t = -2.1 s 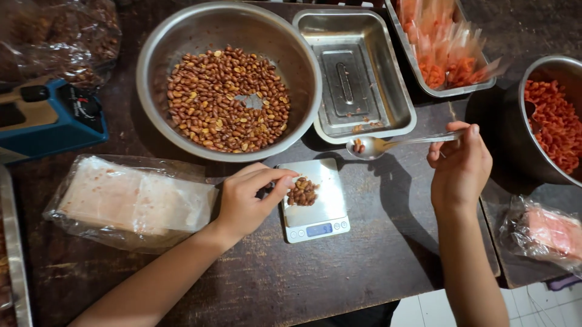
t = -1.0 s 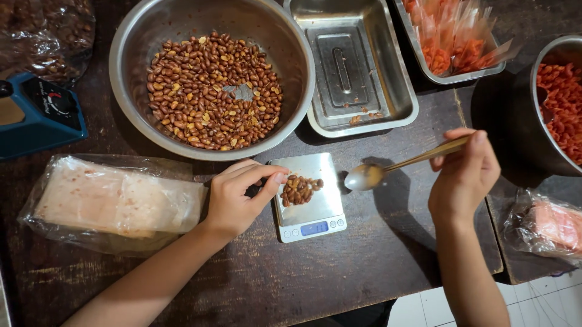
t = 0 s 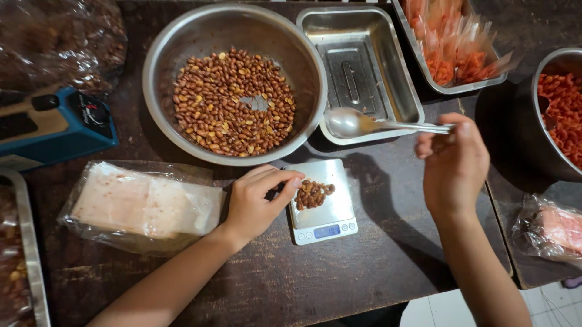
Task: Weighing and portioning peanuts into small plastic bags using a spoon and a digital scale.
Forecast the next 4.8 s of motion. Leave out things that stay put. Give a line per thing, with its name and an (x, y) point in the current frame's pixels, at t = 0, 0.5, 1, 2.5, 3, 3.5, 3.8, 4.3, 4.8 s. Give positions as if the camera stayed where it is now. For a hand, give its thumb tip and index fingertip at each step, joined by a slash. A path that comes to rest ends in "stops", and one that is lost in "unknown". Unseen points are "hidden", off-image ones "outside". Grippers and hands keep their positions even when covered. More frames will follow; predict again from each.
metal spoon: (384, 125) (286, 116) (279, 120) stops
small clear bag of peanuts: (314, 193) (312, 196) (313, 197) (328, 194) (324, 195) (328, 197) (327, 198) (338, 187) (338, 175)
left hand: (297, 179)/(301, 177) (306, 184)/(308, 183) (301, 182)/(307, 182) (321, 216)/(314, 170) (320, 204)/(317, 190) (321, 205)/(319, 196) (320, 207)/(317, 198) (335, 187)/(333, 183) (337, 173)/(338, 166)
right hand: (464, 124)/(442, 121) (328, 112)/(316, 107) (325, 135)/(323, 111) (357, 199)/(353, 194) (331, 216)/(350, 162) (325, 208)/(324, 196) (331, 202)/(331, 202) (336, 191)/(336, 184) (345, 182)/(347, 168)

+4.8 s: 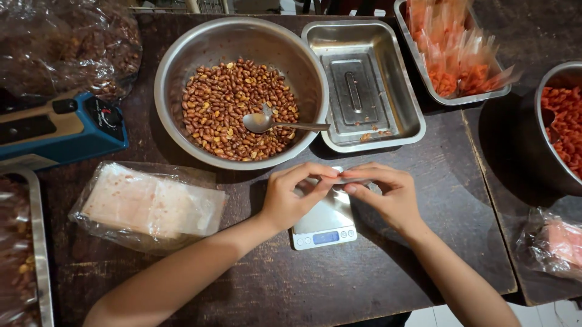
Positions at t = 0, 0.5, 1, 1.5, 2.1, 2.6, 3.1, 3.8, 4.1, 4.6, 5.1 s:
left hand: (335, 180)/(336, 174) (323, 178)/(331, 175) (326, 179)/(330, 171) (324, 175)/(327, 156) (332, 186)/(329, 158) (330, 188)/(331, 172) (336, 190)/(332, 177) (335, 186)/(335, 180) (338, 195)/(335, 176) (333, 188)/(330, 176) (335, 189)/(336, 169)
right hand: (343, 189)/(346, 176) (355, 178)/(353, 171) (359, 176)/(348, 177) (350, 182)/(348, 158) (338, 195)/(342, 163) (335, 194)/(336, 175) (339, 196)/(340, 186) (336, 196)/(336, 186) (341, 193)/(341, 185) (341, 185)/(336, 178) (340, 188)/(337, 183)

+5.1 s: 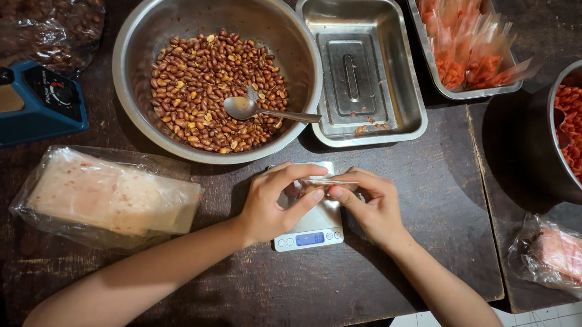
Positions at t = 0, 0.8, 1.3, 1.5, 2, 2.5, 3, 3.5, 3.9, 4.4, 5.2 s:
small clear bag of peanuts: (323, 185) (329, 175) (327, 175) (326, 176) (328, 171) (317, 171) (319, 172) (325, 173) (340, 188) (325, 181) (341, 164)
left hand: (323, 191)/(325, 167) (321, 178)/(318, 159) (323, 186)/(319, 172) (327, 196)/(318, 177) (300, 173)/(317, 187) (293, 167)/(300, 197) (293, 166)/(301, 197) (320, 189)/(318, 186) (324, 192)/(328, 189) (323, 189)/(327, 173) (317, 185)/(312, 144)
right hand: (329, 188)/(326, 182) (348, 173)/(352, 150) (348, 175)/(341, 157) (342, 180)/(333, 159) (349, 175)/(340, 163) (372, 168)/(351, 159) (371, 164)/(354, 154) (349, 180)/(343, 165) (354, 176)/(346, 171) (341, 181)/(337, 174) (364, 156)/(361, 154)

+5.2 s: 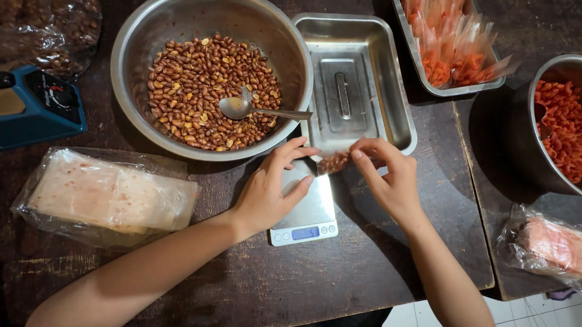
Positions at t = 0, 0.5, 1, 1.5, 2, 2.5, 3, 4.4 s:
small clear bag of peanuts: (334, 160) (379, 66) (321, 34) (332, 34) stops
left hand: (311, 180)/(306, 140) (316, 178)/(324, 175) (311, 179)/(322, 184) (316, 181)/(318, 176) (325, 188)/(328, 174) (326, 192)/(328, 174) (296, 215)/(294, 209) (268, 199)/(268, 199)
right hand: (356, 151)/(353, 150) (395, 67)/(395, 60) (337, 34)/(332, 34) (340, 54)/(344, 35) (348, 136)/(347, 123) (350, 135)/(349, 123) (302, 187)/(294, 175) (268, 207)/(268, 185)

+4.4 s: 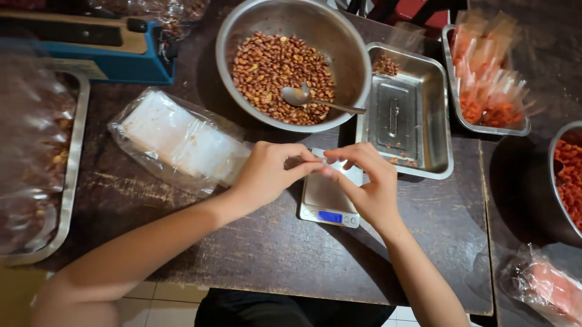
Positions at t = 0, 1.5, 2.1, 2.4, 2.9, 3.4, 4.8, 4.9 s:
small clear plastic bag: (326, 165) (339, 167) (343, 158) (343, 159) (343, 156) (353, 152) (336, 159) (336, 158)
left hand: (319, 167)/(320, 166) (331, 168)/(338, 156) (330, 169)/(338, 150) (331, 178)/(336, 151) (318, 160)/(335, 147) (331, 168)/(339, 157) (329, 161)/(334, 154) (330, 161)/(335, 153)
right hand: (319, 172)/(324, 153) (335, 174)/(334, 170) (360, 165)/(362, 170) (363, 166)/(364, 174) (365, 169)/(366, 181) (376, 163)/(358, 156) (355, 99)/(364, 123) (358, 96)/(364, 113)

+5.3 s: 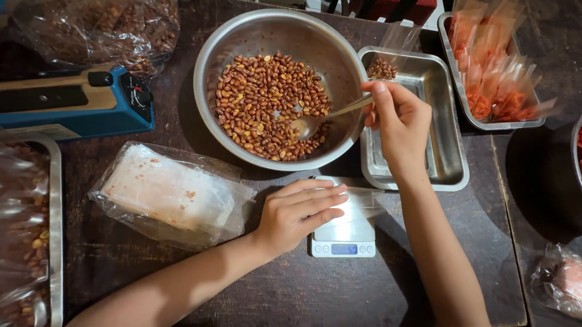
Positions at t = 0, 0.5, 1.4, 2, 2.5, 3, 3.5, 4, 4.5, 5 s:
metal spoon: (332, 114) (356, 93) (326, 116) (397, 124) (442, 172) (414, 176) (419, 145) (344, 116) (328, 127) (396, 135)
small clear plastic bag: (352, 199) (352, 200) (353, 202) (349, 198) (348, 191) (348, 185) (350, 194) (349, 206) (350, 205) (353, 200)
left hand: (346, 209)/(349, 198) (347, 208)/(349, 198) (345, 209)/(346, 200) (338, 207)/(343, 192) (336, 200)/(339, 186) (333, 195)/(334, 178) (337, 202)/(340, 187) (345, 209)/(347, 200) (347, 211)/(348, 200) (342, 210)/(345, 194)
right hand: (378, 85)/(364, 85) (383, 90)/(395, 83) (378, 103)/(367, 100) (469, 117)/(457, 107) (516, 162)/(500, 153) (489, 183)/(476, 176) (488, 156)/(476, 148) (378, 117)/(368, 106) (378, 120)/(364, 112) (462, 135)/(447, 132)

